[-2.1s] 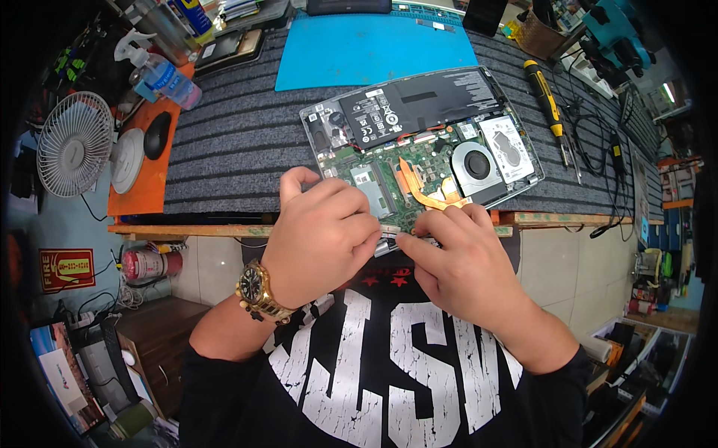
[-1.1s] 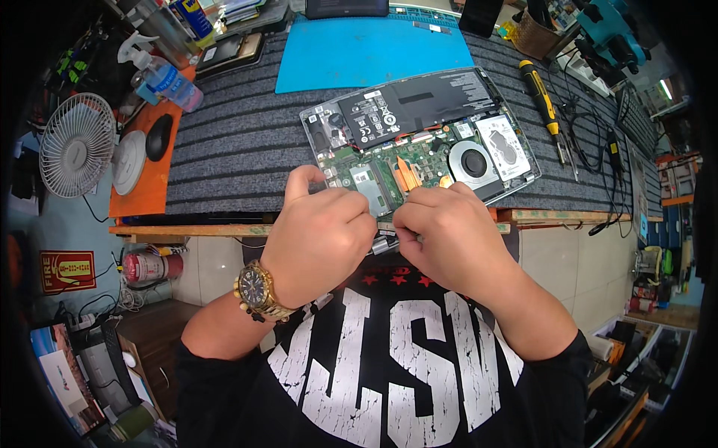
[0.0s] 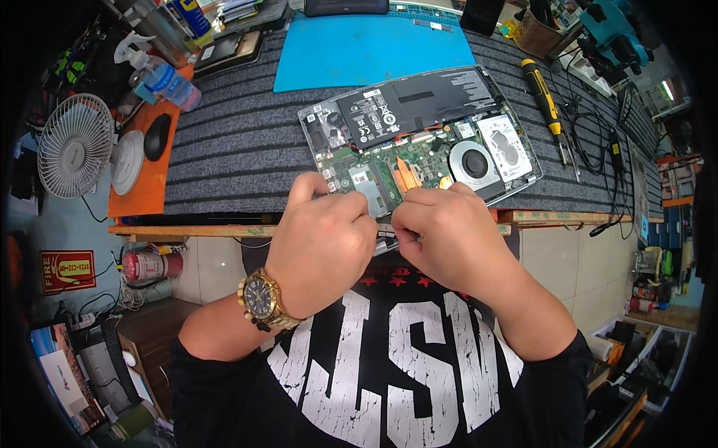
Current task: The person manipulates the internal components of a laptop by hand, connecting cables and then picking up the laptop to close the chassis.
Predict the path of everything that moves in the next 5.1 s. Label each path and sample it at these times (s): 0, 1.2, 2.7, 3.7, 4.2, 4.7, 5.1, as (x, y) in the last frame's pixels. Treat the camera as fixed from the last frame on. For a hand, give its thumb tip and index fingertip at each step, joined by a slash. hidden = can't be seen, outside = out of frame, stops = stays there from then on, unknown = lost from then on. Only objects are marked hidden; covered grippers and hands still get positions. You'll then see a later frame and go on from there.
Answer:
silver Acer laptop: (420, 148) (421, 147) (416, 124) (410, 117) (409, 109) (411, 95) (416, 94)
left hand: (365, 234)/(358, 239) (364, 233)/(359, 234) (342, 146)/(330, 135) (307, 114)/(320, 123) (303, 109)/(317, 116) (264, 116)/(298, 102) (232, 138)/(286, 106)
right hand: (408, 233)/(409, 231) (405, 230)/(407, 227) (520, 129)/(517, 138) (521, 114)/(507, 136) (528, 120)/(506, 124) (553, 140)/(518, 120) (572, 163)/(527, 124)

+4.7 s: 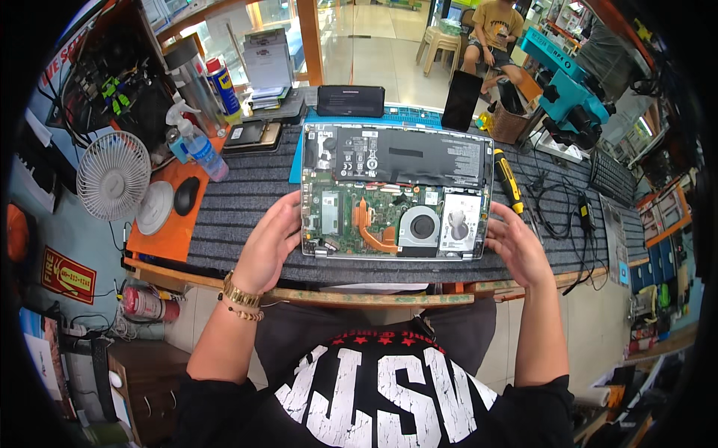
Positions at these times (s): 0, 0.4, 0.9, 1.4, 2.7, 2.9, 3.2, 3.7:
silver Acer laptop: (396, 190) (398, 191) (399, 205) (395, 216) (414, 203) (400, 201) stops
black laptop charger cable: (556, 208) (556, 208) (556, 208) (556, 208) (556, 208) (559, 193) (548, 198) (511, 285)
left hand: (283, 203)/(307, 192) (260, 217)/(298, 195) (243, 230)/(286, 209) (230, 236)/(277, 226) (230, 224)/(270, 208) (239, 222)/(268, 204) (233, 237)/(248, 221) (425, 329)/(435, 317)
right hand: (510, 219)/(486, 205) (526, 235)/(493, 207) (532, 251)/(501, 218) (539, 250)/(507, 225) (542, 222)/(545, 213) (533, 200)/(538, 198) (556, 199)/(557, 201) (414, 342)/(428, 333)

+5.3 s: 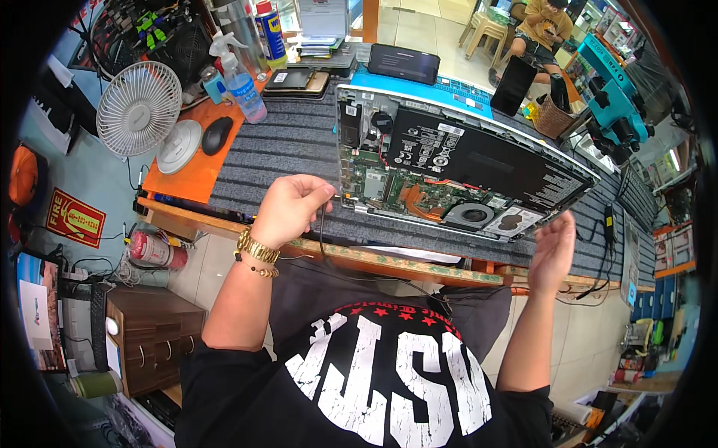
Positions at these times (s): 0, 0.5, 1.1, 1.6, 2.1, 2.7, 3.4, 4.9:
silver Acer laptop: (449, 174) (450, 165) (445, 178) (438, 211) (434, 215) (424, 217) (357, 201) (350, 169)
black laptop charger cable: (325, 253) (327, 248) (328, 247) (585, 213) stops
left hand: (331, 189)/(331, 198) (333, 184)/(334, 192) (335, 188)/(337, 198) (328, 199)/(328, 202) (327, 203)/(324, 209) (307, 202)/(314, 195) (304, 220)/(302, 194) (232, 191)/(264, 171)
right hand: (570, 229)/(554, 208) (601, 161)/(583, 158) (600, 200)/(590, 207) (588, 294)/(577, 289) (576, 314)/(563, 301) (564, 317)/(557, 294) (574, 244)/(533, 213) (529, 231)/(501, 222)

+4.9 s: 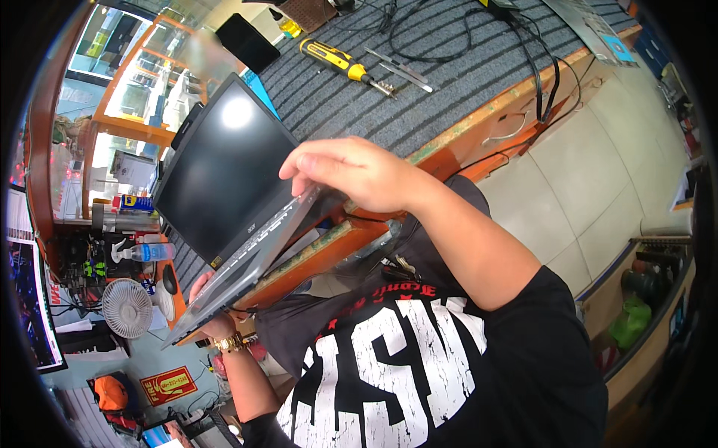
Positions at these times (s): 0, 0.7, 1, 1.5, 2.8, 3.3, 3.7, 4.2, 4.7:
left hand: (184, 309)/(199, 278) (176, 311)/(192, 269) (177, 307)/(196, 267) (178, 307)/(199, 270) (228, 285)/(221, 272) stops
right hand: (300, 165)/(287, 182) (306, 146)/(299, 171) (304, 139)/(295, 168) (306, 145)/(297, 166) (338, 149)/(330, 163) stops

